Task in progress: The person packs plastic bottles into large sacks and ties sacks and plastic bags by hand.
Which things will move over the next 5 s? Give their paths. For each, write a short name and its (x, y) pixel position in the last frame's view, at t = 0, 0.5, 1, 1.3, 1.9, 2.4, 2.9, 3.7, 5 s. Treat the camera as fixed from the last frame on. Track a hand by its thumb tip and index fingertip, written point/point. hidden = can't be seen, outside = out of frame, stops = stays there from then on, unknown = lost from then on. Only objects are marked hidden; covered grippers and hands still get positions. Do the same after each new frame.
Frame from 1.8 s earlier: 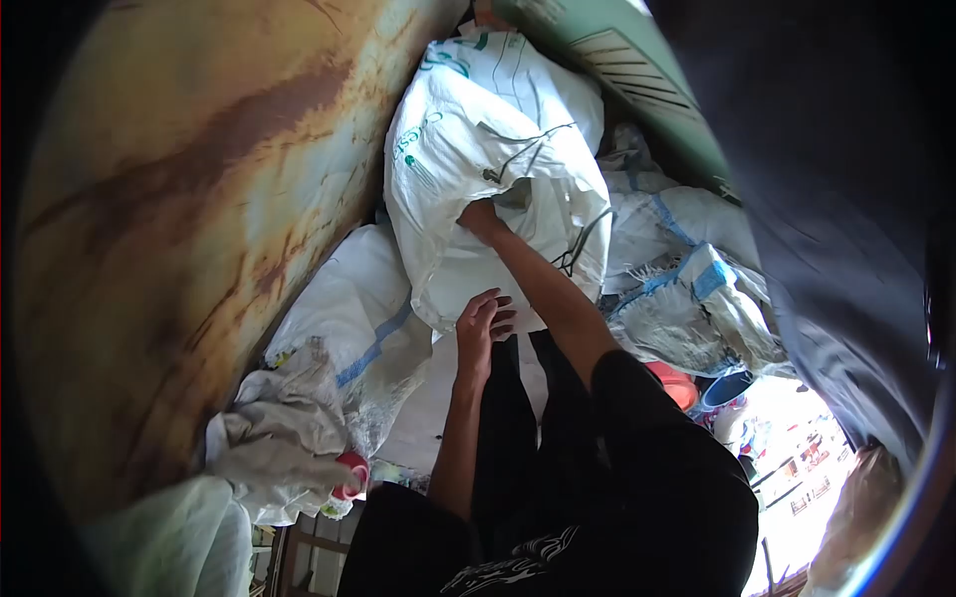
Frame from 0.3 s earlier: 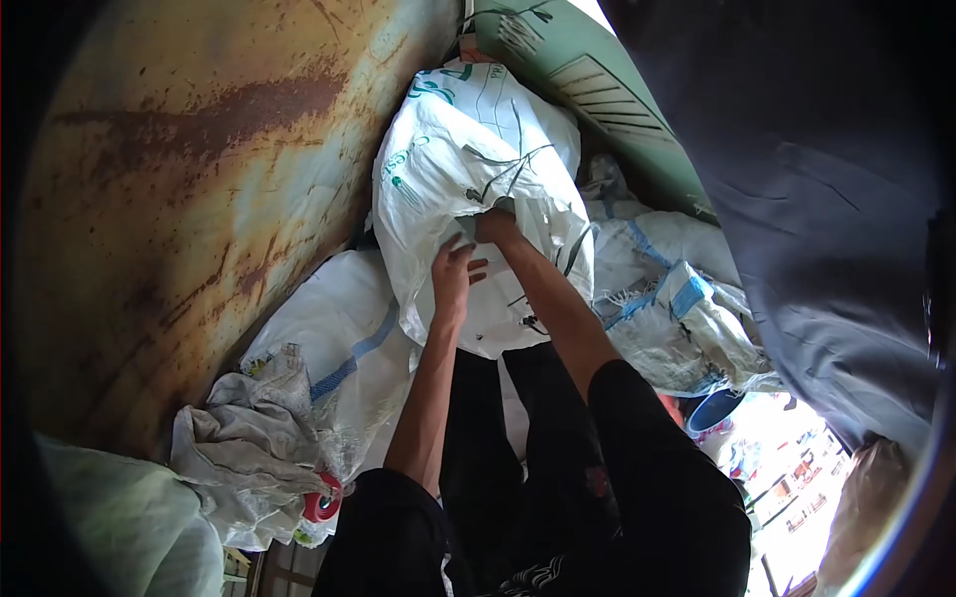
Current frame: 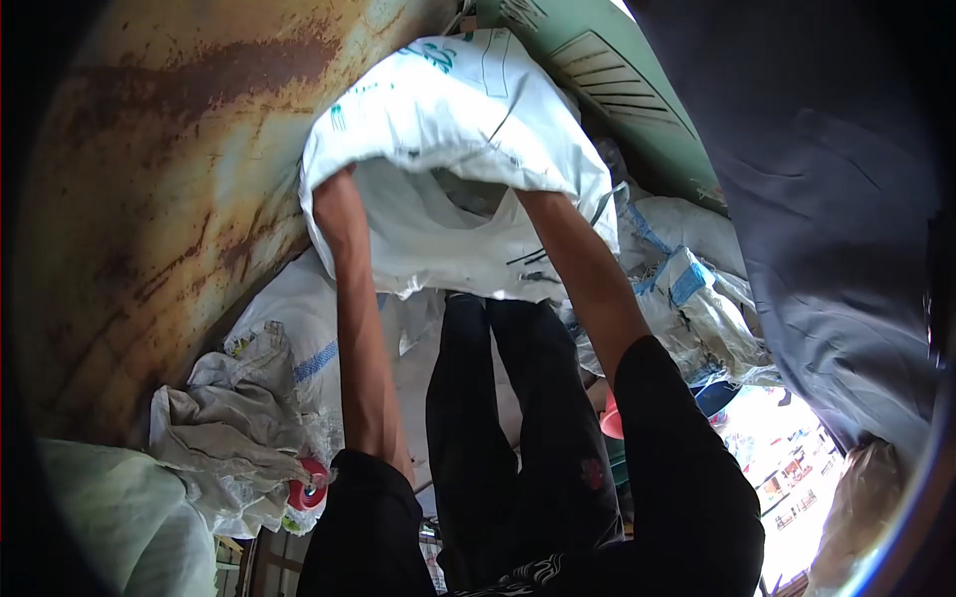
white sack with green print: (460, 157) (463, 164) (463, 162) (467, 164) (480, 151) stops
clear plastic bottle: hidden hidden hidden (430, 166) (602, 414) (616, 513) (676, 583) outside (733, 584)
left hand: (349, 160)/(347, 148) (369, 62)/(363, 57) (377, 62)/(369, 62) (376, 90)/(374, 79) (532, 446)/(581, 411) (584, 542)/(590, 530) (642, 587)/(642, 579) outside (704, 590)/(708, 576)
right hand: (454, 164)/(452, 160) (474, 217)/(477, 204) (392, 159)/(381, 141) (407, 173)/(406, 154) (625, 419)/(597, 435) (633, 515)/(611, 512) (692, 592)/(687, 586) outside (758, 585)/(753, 580)

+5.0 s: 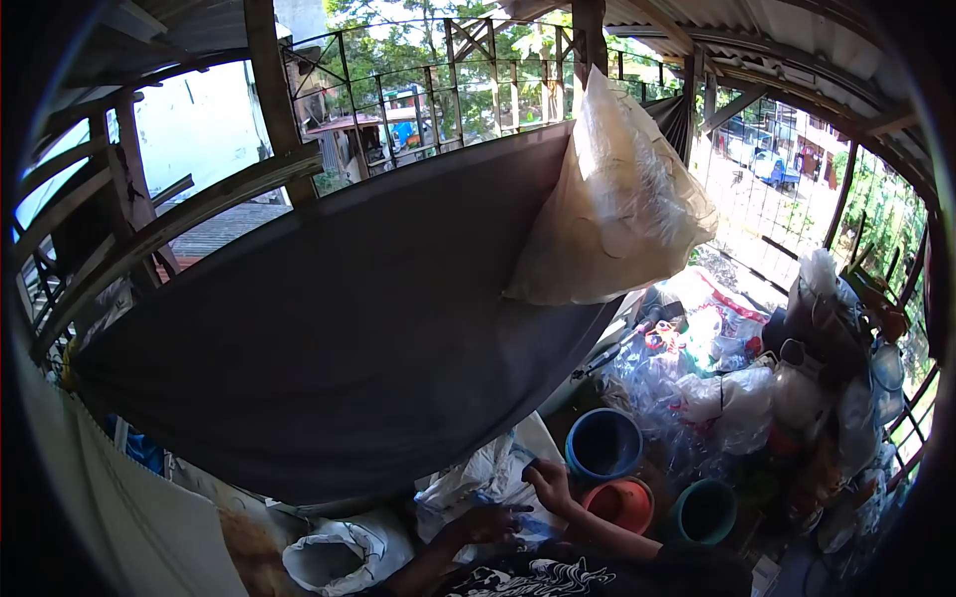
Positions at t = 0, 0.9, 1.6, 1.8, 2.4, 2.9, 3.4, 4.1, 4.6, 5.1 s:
clear plastic bottle: (515, 504) (523, 520) (522, 530) (517, 529) (515, 516) (495, 509) (484, 488) (493, 488) (488, 491) (503, 516)
left hand: (510, 534)/(520, 526) (519, 532)/(510, 530) (510, 535)/(514, 544) (512, 543)/(511, 545) (494, 513)/(494, 499) (482, 524)/(488, 524) (474, 500)/(499, 499) (493, 499)/(494, 494) (475, 481)/(496, 494) (488, 525)/(483, 517)
right hand: (532, 468)/(528, 477) (519, 501)/(526, 508) (526, 502)/(530, 506) (518, 514)/(526, 517) (523, 503)/(530, 504) (495, 469)/(509, 481) (491, 423)/(493, 440) (490, 455)/(502, 456) (494, 452)/(501, 462) (508, 495)/(515, 506)

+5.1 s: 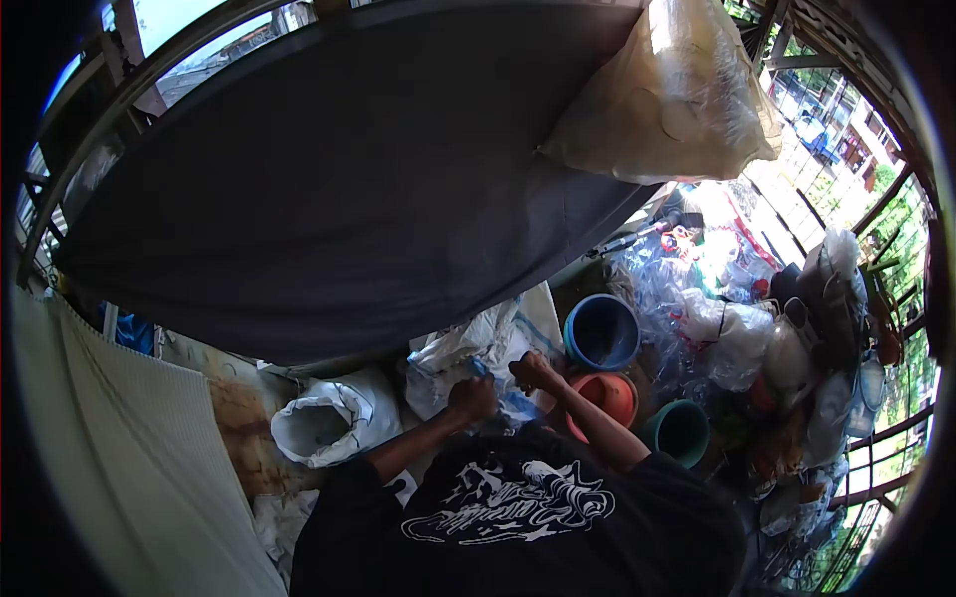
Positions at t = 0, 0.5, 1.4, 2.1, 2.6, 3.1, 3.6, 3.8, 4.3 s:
woven sack with blue stripes: (481, 355) (481, 355) (494, 347) (527, 354) (546, 340) (549, 322) (520, 326) (488, 333) (486, 363)
clear plastic bottle: (505, 391) (486, 397) (521, 367) hidden hidden hidden hidden hidden hidden
left hand: (488, 399)/(484, 388) (486, 418)/(485, 404) (479, 354)/(460, 341) (526, 434)/(526, 421) (561, 424)/(558, 412) (572, 390)/(565, 383) (542, 389)/(539, 382) (502, 372)/(507, 374) (356, 437)/(367, 438)
right hand: (514, 368)/(519, 382) (489, 365)/(498, 376) (532, 377)/(528, 382) (576, 370)/(584, 367) (584, 344)/(594, 343) (567, 337)/(579, 334) (539, 359)/(544, 358) (504, 360)/(508, 371) (359, 423)/(365, 430)

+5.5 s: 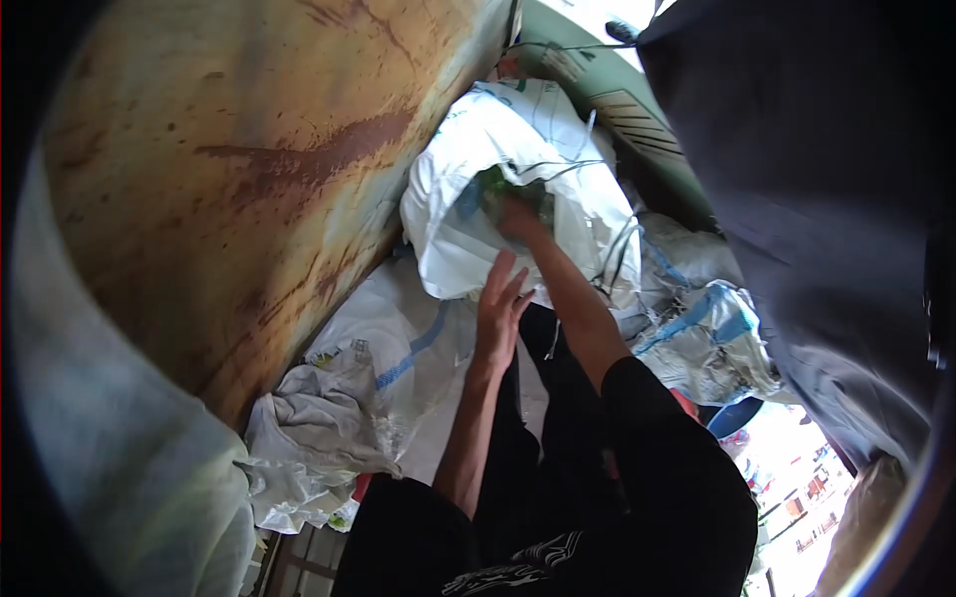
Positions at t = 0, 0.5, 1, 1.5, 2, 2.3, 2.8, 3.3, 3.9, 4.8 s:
clear plastic bottle: hidden (524, 246) (619, 521) (688, 551) (695, 565) (700, 561) (671, 555) (669, 557) (673, 539) (679, 541)
left hand: (515, 279)/(504, 252) (524, 350)/(529, 326) (651, 519)/(639, 497) (716, 530)/(707, 527) (731, 561)/(720, 560) (728, 564)/(724, 552) (685, 584)/(705, 587) (682, 566)/(696, 564) (662, 541)/(679, 527) (662, 556)/(664, 540)
right hand: (496, 219)/(501, 198) (507, 269)/(531, 224) (612, 502)/(645, 470) (673, 564)/(711, 552) (663, 575)/(691, 554) (675, 571)/(689, 549) (659, 563)/(659, 554) (667, 551)/(674, 540) (675, 549)/(686, 538) (664, 549)/(680, 535)

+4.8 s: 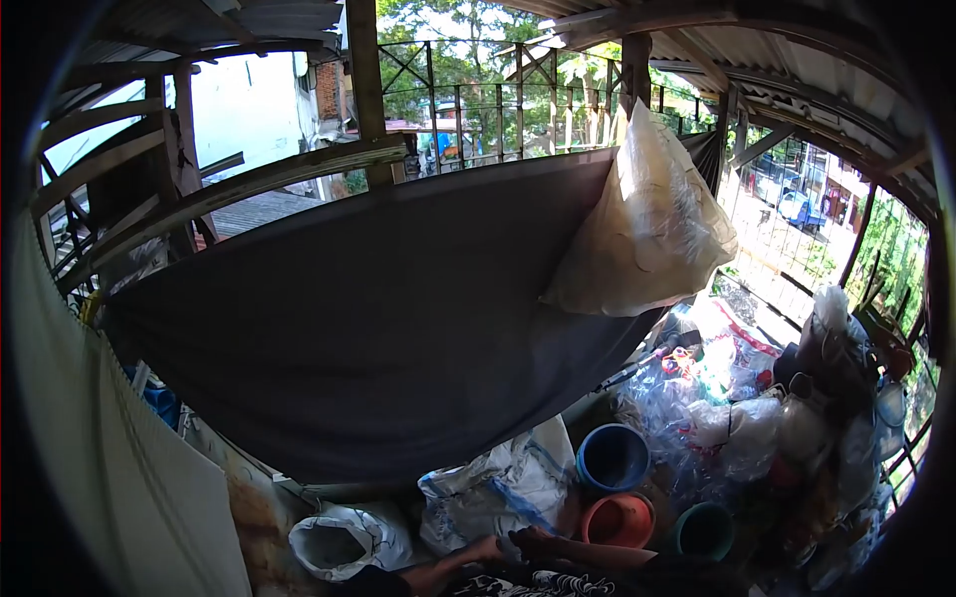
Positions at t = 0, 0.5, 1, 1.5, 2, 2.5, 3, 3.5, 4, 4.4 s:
clear plastic bottle: (509, 546) (503, 540) (510, 538) (514, 530) (516, 531) (514, 519) (522, 538) (521, 542) (520, 538) (511, 536)
left hand: (510, 561)/(502, 558) (506, 544)/(501, 529) (508, 538)/(512, 548) (520, 532)/(513, 536) (522, 529)/(502, 530) (515, 528)/(508, 538) (510, 545)/(515, 532) (517, 545)/(510, 543) (520, 533)/(530, 519) (503, 529)/(512, 520)
right hand: (525, 558)/(513, 545) (520, 552)/(507, 538) (510, 534)/(501, 516) (516, 527)/(511, 518) (516, 528)/(512, 520) (525, 526)/(516, 509) (525, 547)/(515, 536) (531, 541)/(521, 532) (529, 555)/(526, 552) (517, 554)/(515, 551)

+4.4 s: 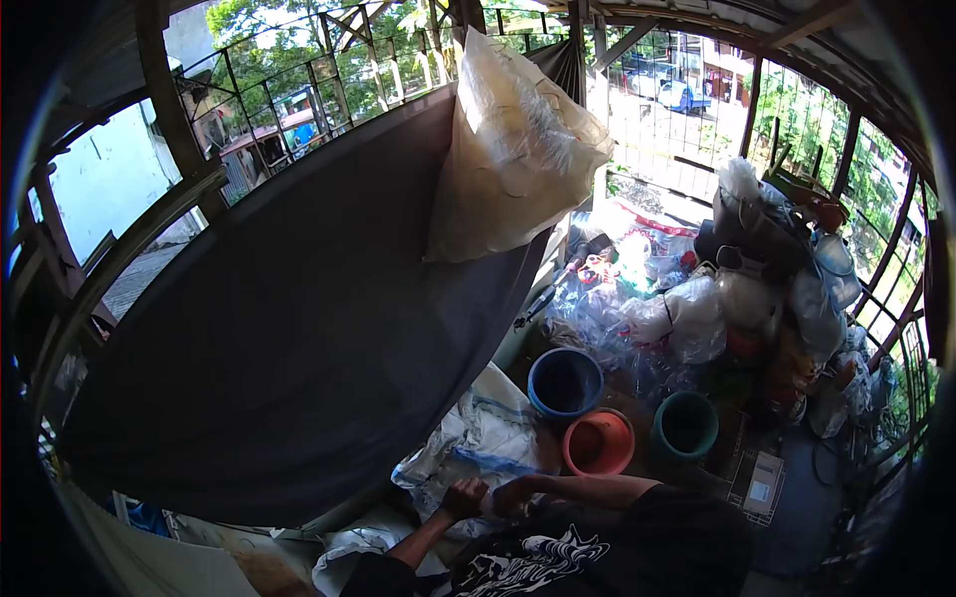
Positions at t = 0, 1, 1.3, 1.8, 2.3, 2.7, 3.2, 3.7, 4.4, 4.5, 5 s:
woven sack with blue stripes: (475, 443) (475, 443) (475, 443) (465, 455) (473, 449) (494, 461) (496, 462) (470, 456) stops
clear plastic bottle: (491, 503) (496, 512) (480, 517) (505, 493) (529, 436) (500, 423) hidden hidden hidden hidden hidden
left hand: (480, 500)/(484, 489) (501, 522)/(502, 520) (478, 526)/(478, 512) (443, 483)/(428, 467) (473, 457)/(465, 454) (580, 465)/(575, 462) (537, 493)/(526, 483) (535, 482)/(533, 476) (367, 585)/(372, 581) (358, 591)/(362, 587) (355, 588)/(356, 586)
right hand: (507, 517)/(505, 514) (497, 515)/(492, 506) (487, 517)/(480, 508) (492, 488)/(501, 481) (531, 450)/(534, 451) (507, 432)/(514, 429) (525, 435)/(532, 417) (500, 440)/(499, 438) (381, 581)/(380, 576) (368, 588)/(368, 584) (369, 575)/(368, 573)

